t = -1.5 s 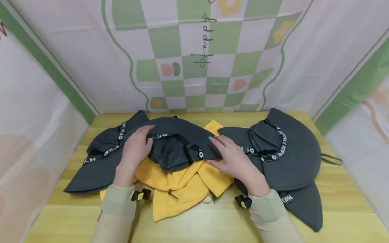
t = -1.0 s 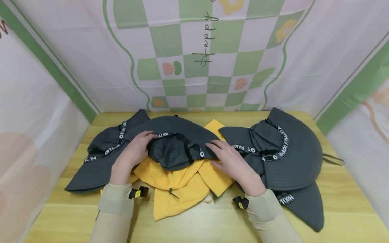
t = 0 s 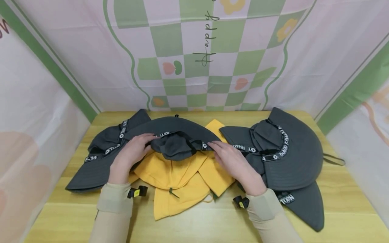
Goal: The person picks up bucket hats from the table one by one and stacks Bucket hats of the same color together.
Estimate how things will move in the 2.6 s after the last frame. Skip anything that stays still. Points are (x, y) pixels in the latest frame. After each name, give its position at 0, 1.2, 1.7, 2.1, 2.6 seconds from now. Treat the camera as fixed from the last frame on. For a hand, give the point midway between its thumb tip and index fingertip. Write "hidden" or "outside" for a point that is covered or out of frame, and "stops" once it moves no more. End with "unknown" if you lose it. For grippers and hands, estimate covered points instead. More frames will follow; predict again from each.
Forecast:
dark gray bucket hat: (178, 137) (186, 133) (196, 133) (201, 125) (199, 129)
left hand: (164, 142) (172, 135) (169, 141) (162, 127) (150, 113)
right hand: (219, 148) (235, 133) (248, 128) (253, 125) (254, 126)

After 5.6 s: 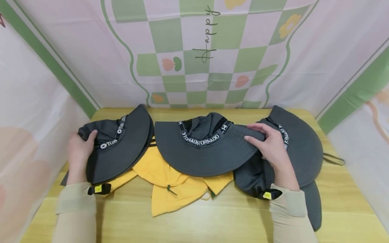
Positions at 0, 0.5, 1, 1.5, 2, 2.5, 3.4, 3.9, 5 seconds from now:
dark gray bucket hat: (204, 144) (203, 144) (203, 144) (203, 143) (203, 143) (212, 145) (241, 146) (240, 153) hidden
dark gray bucket hat: (113, 144) (114, 142) (114, 137) (108, 133) (115, 131) (143, 135) (180, 140) (190, 142) (195, 143)
left hand: (95, 133) (101, 124) (95, 118) (83, 112) (87, 110) (120, 111) (160, 111) (174, 113) (169, 139)
right hand: (254, 130) (255, 127) (256, 129) (258, 126) (259, 125) (258, 125) (257, 122) (253, 128) (257, 128)

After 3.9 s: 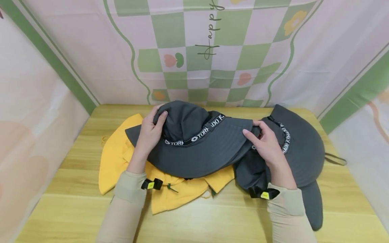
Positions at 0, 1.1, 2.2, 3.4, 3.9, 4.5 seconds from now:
dark gray bucket hat: (191, 139) (197, 141) (196, 140) (200, 136) (197, 136) (194, 136)
left hand: (176, 110) (169, 136) (167, 136) (168, 128) (163, 128) (167, 122)

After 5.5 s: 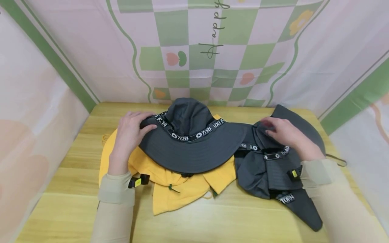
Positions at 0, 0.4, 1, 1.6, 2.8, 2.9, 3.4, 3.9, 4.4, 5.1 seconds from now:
dark gray bucket hat: (191, 136) (191, 136) (191, 136) (190, 136) (194, 133) (193, 133) (193, 132) (184, 134) (174, 132) (161, 129)
dark gray bucket hat: (289, 150) (289, 150) (284, 153) (286, 159) (279, 158) (265, 165) (251, 165) (223, 158) (199, 160) (173, 150)
right hand: (271, 126) (270, 125) (265, 127) (283, 123) (294, 110) (291, 110) (280, 106) (271, 99) (248, 98) (227, 99)

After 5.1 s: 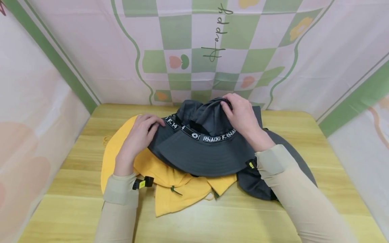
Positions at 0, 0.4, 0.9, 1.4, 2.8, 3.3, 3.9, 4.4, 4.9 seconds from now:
dark gray bucket hat: (208, 138) (200, 138) (195, 138) (195, 136) (195, 135) (191, 133) (186, 131) (183, 130) (181, 129)
dark gray bucket hat: (258, 181) (258, 181) (258, 181) (258, 181) (258, 181) (258, 181) (258, 181) (265, 166) (265, 167)
left hand: (169, 124) (174, 125) (174, 130) (174, 129) (171, 125) (164, 123) (159, 122) (157, 121) (154, 121)
right hand: (230, 100) (221, 101) (215, 101) (220, 105) (225, 114) (225, 116) (238, 123) (241, 139) (241, 141)

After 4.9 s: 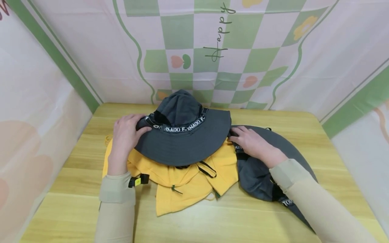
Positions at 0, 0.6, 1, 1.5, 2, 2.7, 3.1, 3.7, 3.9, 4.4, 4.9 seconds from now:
dark gray bucket hat: (182, 129) (182, 129) (182, 129) (182, 129) (185, 128) (188, 130) (190, 131) (187, 132) (184, 132) (177, 134) (171, 133)
dark gray bucket hat: (266, 169) (268, 171) (271, 172) (274, 172) (267, 170) (236, 158) (237, 155) (242, 149) (241, 150) (229, 141) (216, 141)
left hand: (156, 121) (156, 121) (156, 121) (156, 121) (158, 120) (172, 122) (174, 121) stops
right hand: (242, 141) (245, 141) (249, 137) (263, 122) (270, 118) (268, 113) (268, 111) (267, 103) (264, 96) (265, 89) (256, 96)

